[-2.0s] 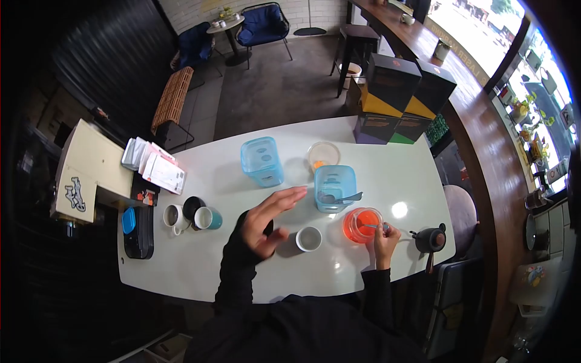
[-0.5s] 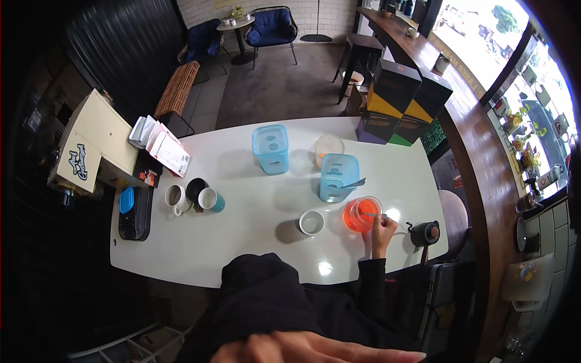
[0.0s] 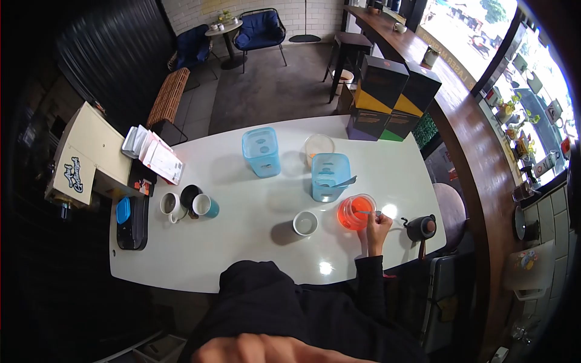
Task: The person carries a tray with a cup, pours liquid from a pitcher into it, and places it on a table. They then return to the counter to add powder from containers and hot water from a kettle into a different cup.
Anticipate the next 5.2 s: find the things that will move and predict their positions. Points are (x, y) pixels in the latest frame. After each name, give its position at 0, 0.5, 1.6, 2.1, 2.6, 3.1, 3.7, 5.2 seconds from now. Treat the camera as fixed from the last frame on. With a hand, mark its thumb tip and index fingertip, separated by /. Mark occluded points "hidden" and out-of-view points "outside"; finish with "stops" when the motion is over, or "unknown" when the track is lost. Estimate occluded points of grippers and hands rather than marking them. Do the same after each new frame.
blue plastic container with pink powder: (261, 152) (261, 152) (261, 152) (261, 152) (261, 152) (261, 150) (280, 172) (284, 175)

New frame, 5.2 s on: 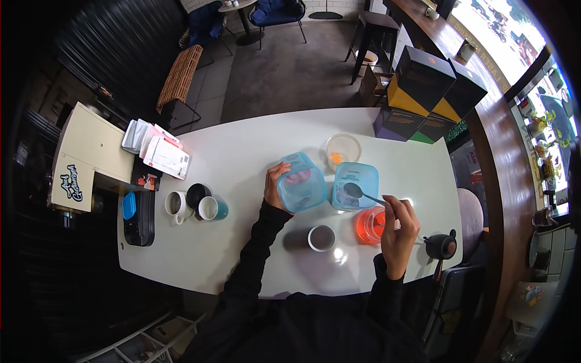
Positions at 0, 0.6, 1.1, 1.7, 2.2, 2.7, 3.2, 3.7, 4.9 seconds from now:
blue plastic container with pink powder: (300, 183) (299, 185) (301, 192) (300, 196) (303, 199) (304, 201) (304, 202) (305, 203) (305, 196)
long metal spoon: (370, 197) (355, 210) (320, 195) (318, 200) (314, 203) (314, 203) (314, 204) (315, 204) (347, 208)
left hand: (308, 193)/(287, 167) (308, 192)/(287, 164) (309, 198)/(288, 172) (312, 202)/(288, 178) (313, 204)/(289, 178) (312, 204)/(290, 179) (315, 207)/(291, 181) (317, 208)/(292, 181) (311, 210)/(297, 178)
right hand: (391, 203)/(389, 195) (395, 224)/(391, 218) (328, 204)/(329, 199) (323, 208)/(325, 203) (324, 210)/(323, 206) (323, 212)/(322, 206) (324, 212)/(322, 208) (330, 212)/(328, 208) (390, 217)/(378, 215)

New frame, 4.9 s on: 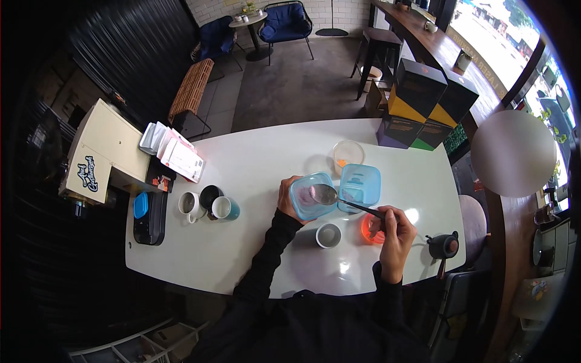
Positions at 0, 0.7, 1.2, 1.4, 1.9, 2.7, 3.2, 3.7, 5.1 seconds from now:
blue plastic container with pink powder: (313, 196) (314, 202) (314, 203) (315, 204) (312, 202) (312, 176) stops
blue plastic container with dark powder: (360, 188) (360, 188) (360, 188) (360, 188) (360, 188) (360, 202) (359, 214) (360, 215) hidden
long metal spoon: (351, 204) (383, 203) (395, 210) (392, 208) (356, 205) (372, 219) (369, 225) (373, 221) (367, 220)
right hand: (391, 209)/(380, 208) (429, 215)/(418, 210) (442, 223)/(429, 218) (439, 221)/(426, 217) (390, 225)/(383, 220) (401, 232)/(397, 229) (395, 236)/(392, 234) (387, 234)/(387, 227) (377, 228)/(377, 225)

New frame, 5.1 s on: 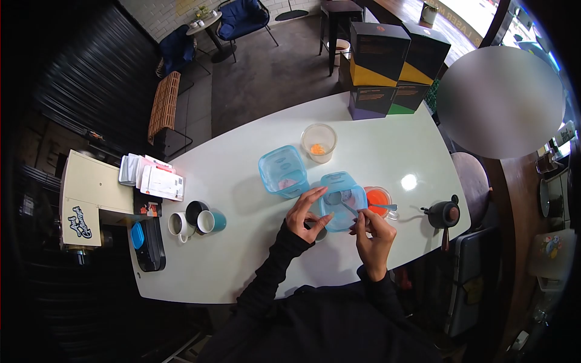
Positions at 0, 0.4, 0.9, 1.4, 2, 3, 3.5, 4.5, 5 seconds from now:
blue plastic container with dark powder: hidden (342, 202) (343, 202) (344, 201) (343, 200) (337, 175) stops
long metal spoon: (349, 207) (351, 205) (358, 205) (365, 204) (362, 205) (381, 202) (352, 227) (367, 186) (348, 187)
right hand: (361, 213)/(360, 210) (366, 213)/(364, 209) (387, 209)/(382, 206) (402, 209)/(392, 207) (404, 210)/(393, 208) (430, 214)/(419, 210) (393, 228)/(385, 228) (402, 199)/(397, 193) (361, 184)/(362, 176)

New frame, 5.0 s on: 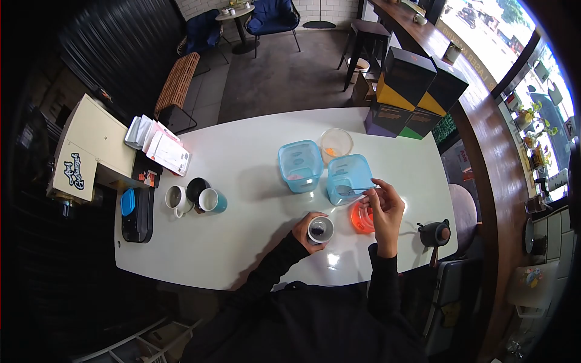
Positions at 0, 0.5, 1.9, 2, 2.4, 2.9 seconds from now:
small cup with white interior: (320, 230) (325, 235) (333, 244) (329, 247) (301, 259) (278, 259)
black gooseneck kettle: (435, 234) (435, 233) (409, 261) (402, 263) (357, 267) (328, 260)
left hand: (328, 237)/(325, 214) (334, 244)/(331, 221) (342, 255)/(339, 231) (337, 257)/(336, 233) (307, 269)/(308, 247) (284, 266)/(283, 248)
right hand: (374, 188)/(374, 181) (437, 235)/(453, 218) (403, 275)/(426, 256) (394, 278)/(417, 258) (355, 283)/(375, 265) (327, 284)/(331, 256)

